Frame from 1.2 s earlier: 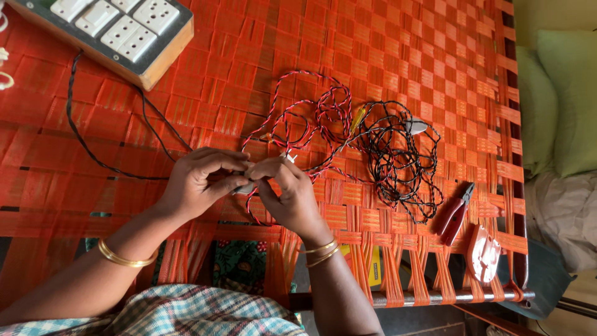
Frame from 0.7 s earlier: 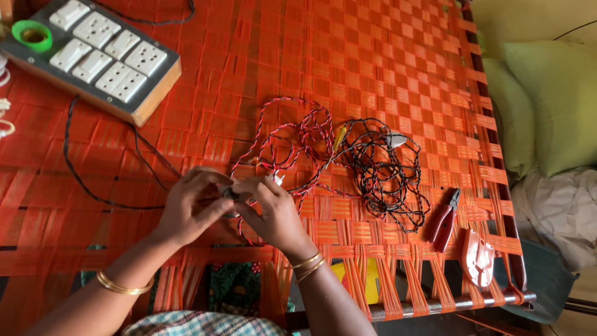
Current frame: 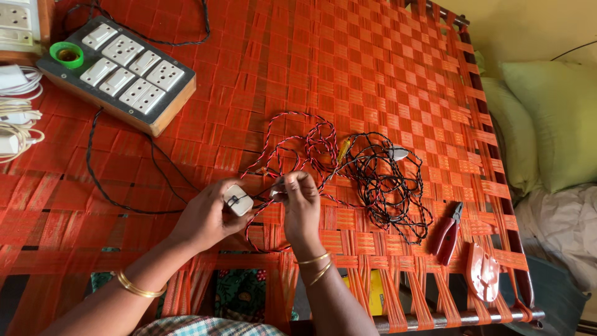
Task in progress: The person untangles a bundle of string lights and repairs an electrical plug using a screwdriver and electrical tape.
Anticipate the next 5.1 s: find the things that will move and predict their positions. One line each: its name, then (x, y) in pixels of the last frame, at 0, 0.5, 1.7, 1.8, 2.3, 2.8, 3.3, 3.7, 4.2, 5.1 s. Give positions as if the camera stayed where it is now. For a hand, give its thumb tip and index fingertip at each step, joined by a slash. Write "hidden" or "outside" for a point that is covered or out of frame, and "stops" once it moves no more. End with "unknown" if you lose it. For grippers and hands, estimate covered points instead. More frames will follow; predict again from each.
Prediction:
grey-white electrical plug: (238, 201) (241, 207) (238, 201) (238, 201) (234, 197) (236, 197) (236, 195) (238, 193) (227, 193) (246, 188)
left hand: (250, 216)/(240, 185) (245, 225)/(243, 185) (244, 215)/(239, 184) (241, 213)/(241, 184) (235, 212)/(240, 179) (234, 196)/(232, 191) (235, 200)/(230, 191) (234, 198)/(231, 191) (231, 209)/(229, 170) (226, 193)/(215, 151)
right hand: (290, 177)/(287, 181) (250, 205)/(258, 193) (258, 191)/(254, 185) (257, 193)/(253, 186) (252, 199)/(254, 190) (249, 192)/(255, 186) (249, 192)/(252, 185) (251, 191)/(251, 186) (248, 187)/(243, 177) (243, 196)/(243, 172)

